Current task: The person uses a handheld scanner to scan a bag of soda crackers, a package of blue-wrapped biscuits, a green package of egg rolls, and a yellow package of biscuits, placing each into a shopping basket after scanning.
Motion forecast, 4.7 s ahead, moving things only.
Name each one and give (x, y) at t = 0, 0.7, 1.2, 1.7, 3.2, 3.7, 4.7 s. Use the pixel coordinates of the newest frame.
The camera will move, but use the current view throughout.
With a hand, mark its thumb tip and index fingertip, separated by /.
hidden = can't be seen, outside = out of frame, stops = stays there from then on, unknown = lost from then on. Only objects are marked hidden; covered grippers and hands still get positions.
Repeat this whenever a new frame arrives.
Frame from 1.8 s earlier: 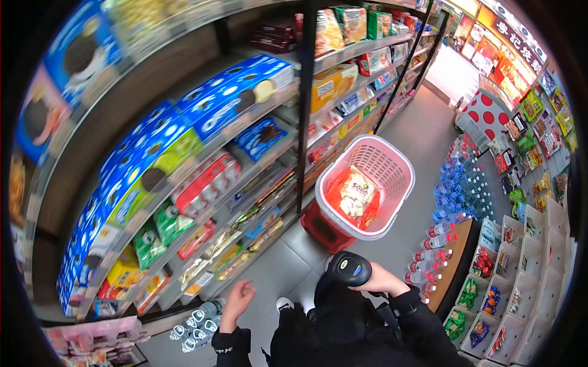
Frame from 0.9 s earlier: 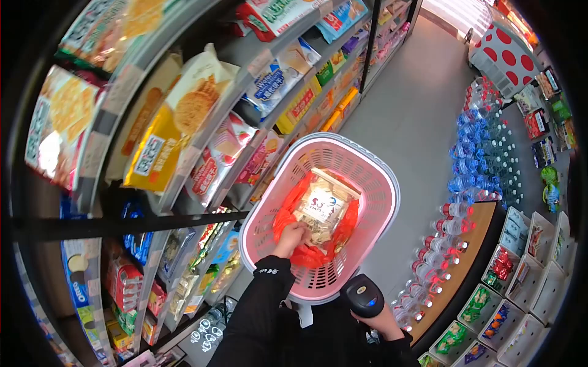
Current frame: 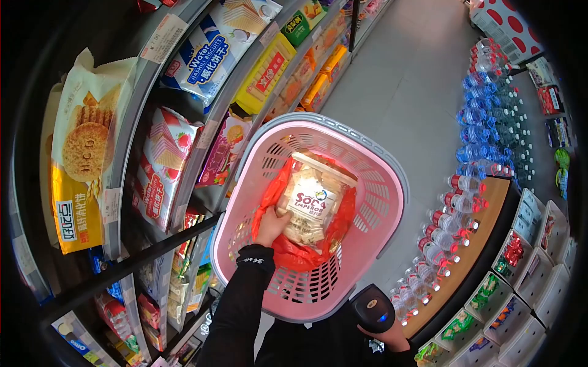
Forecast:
black handheld barcode scanner: (373, 308) (362, 317) (354, 331) (362, 346) outside outside outside
clear bag of soda crackers: (313, 201) (325, 206) (316, 210) (234, 259) outside outside outside
left hand: (289, 212)/(275, 207) (318, 227)/(312, 212) (297, 248)/(286, 222) (215, 335)/(215, 287) outside outside outside
right hand: (357, 330)/(371, 299) (347, 337)/(360, 308) (335, 349)/(351, 323) (337, 360)/(350, 342) outside outside outside

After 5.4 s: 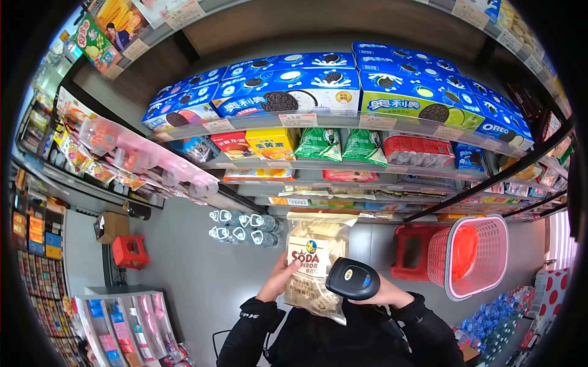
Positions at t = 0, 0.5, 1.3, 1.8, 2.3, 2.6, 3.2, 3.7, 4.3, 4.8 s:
black handheld barcode scanner: (353, 279) (328, 265) (268, 254) (272, 221) (273, 206) (267, 207) (289, 218) (278, 234) (266, 292) (348, 319)
clear bag of soda crackers: (315, 264) (297, 269) (237, 231) (244, 208) (243, 201) (243, 200) (252, 194) (259, 189) stops
left hand: (297, 261)/(300, 251) (276, 291)/(275, 266) (222, 242)/(230, 235) (232, 213)/(239, 207) (215, 209)/(229, 202) (230, 216)/(237, 209) (253, 187)/(252, 186) (243, 213)/(243, 204) (187, 277)/(193, 268) (215, 279)/(218, 270)
right hand: (350, 304)/(345, 268) (325, 287)/(322, 266) (262, 273)/(265, 257) (270, 237)/(271, 229) (272, 222)/(274, 213) (266, 221)/(267, 215) (284, 237)/(288, 221) (273, 255)/(275, 234) (266, 312)/(265, 291) (341, 338)/(347, 316)

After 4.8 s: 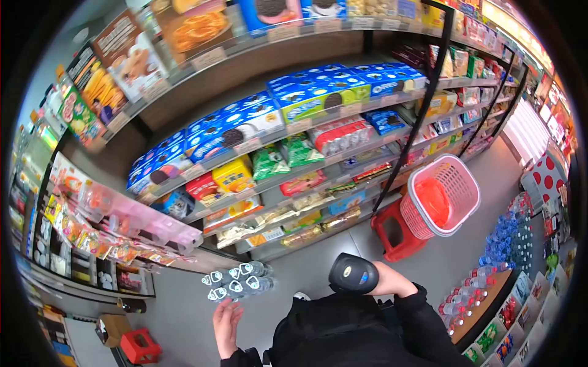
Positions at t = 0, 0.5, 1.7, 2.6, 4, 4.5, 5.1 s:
black handheld barcode scanner: (354, 274) (465, 255) (429, 219) (440, 221) (412, 244) (411, 242) (415, 224)
light blue wafer roll package: (343, 205) (343, 205) (343, 205) (343, 205) (353, 200) (351, 201) (367, 230)
left hand: (230, 307)/(230, 301) (320, 272)/(318, 267) (297, 227)/(299, 226) (350, 227)/(350, 228) (345, 207)/(341, 198) (344, 207)/(342, 199) (361, 237)/(357, 230)
right hand: (359, 292)/(352, 273) (458, 271)/(461, 259) (426, 230)/(428, 221) (436, 230)/(438, 223) (410, 248)/(412, 241) (409, 246)/(412, 239) (413, 232)/(416, 221)

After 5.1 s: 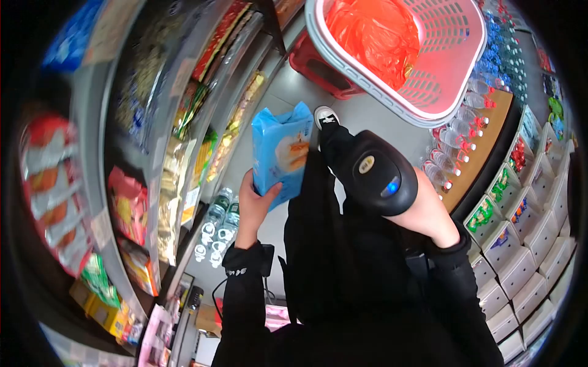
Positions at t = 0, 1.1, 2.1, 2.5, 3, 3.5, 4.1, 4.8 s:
black handheld barcode scanner: (376, 173) (330, 328) (475, 267) (510, 203) (510, 177) (516, 172) (518, 158) (481, 74)
light blue wafer roll package: (280, 154) (238, 239) (328, 216) (384, 182) (393, 177) (399, 174) (444, 131) (434, 70)
left hand: (277, 186)/(263, 171) (220, 301)/(205, 232) (298, 215)/(321, 190) (369, 168)/(375, 167) (387, 159)/(377, 162) (396, 154)/(384, 160) (433, 112)/(428, 114) (433, 74)/(416, 64)
right hand: (376, 207)/(376, 161) (332, 353)/(312, 297) (478, 284)/(479, 260) (515, 224)/(513, 200) (519, 195)/(512, 172) (525, 194)/(518, 170) (520, 192)/(513, 144) (479, 101)/(472, 79)

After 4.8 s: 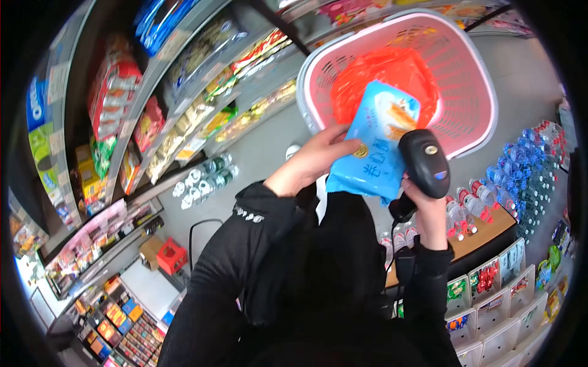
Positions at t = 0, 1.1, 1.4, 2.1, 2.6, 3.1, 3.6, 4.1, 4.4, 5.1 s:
black handheld barcode scanner: (424, 163) (415, 217) (407, 217) (282, 230) (246, 241) (226, 243) (248, 232) (281, 219) (292, 215) (312, 189)
light blue wafer roll package: (375, 142) (408, 108) (400, 106) stops
left hand: (359, 143)/(363, 131) (396, 107)/(395, 93) (398, 93)/(400, 83) (215, 195)/(220, 188) (190, 225)/(195, 218) (183, 233)/(186, 224) (200, 219)/(204, 214) (218, 167)/(224, 163) (233, 148)/(238, 145) (245, 102)/(235, 96)
right hand: (403, 184)/(412, 165) (401, 232)/(417, 207) (391, 234)/(407, 208) (277, 247)/(283, 223) (245, 262)/(247, 242) (229, 261)/(230, 247) (247, 250)/(249, 235) (281, 233)/(285, 223) (290, 230)/(291, 227) (311, 204)/(313, 191)

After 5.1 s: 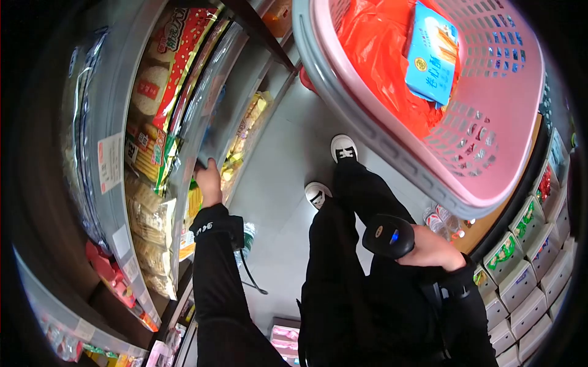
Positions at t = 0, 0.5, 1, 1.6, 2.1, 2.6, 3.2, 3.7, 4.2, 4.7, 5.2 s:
black handheld barcode scanner: (388, 237) (375, 215) (360, 229) (364, 282) outside outside outside outside outside outside hidden
light blue wafer roll package: hidden hidden (213, 140) (273, 221) (258, 324) (238, 350) outside outside outside (248, 363) outside
left hand: (211, 158)/(196, 157) (193, 149)/(194, 147) (196, 152)/(199, 144) (246, 264)/(245, 239) (242, 350)/(219, 312) (191, 333)/(214, 324) outside outside (198, 351)/(215, 352) (205, 366)/(224, 351) outside
right hand: (400, 259)/(390, 239) (384, 235)/(375, 211) (370, 252)/(360, 227) (363, 310)/(366, 265) outside outside outside outside outside outside outside

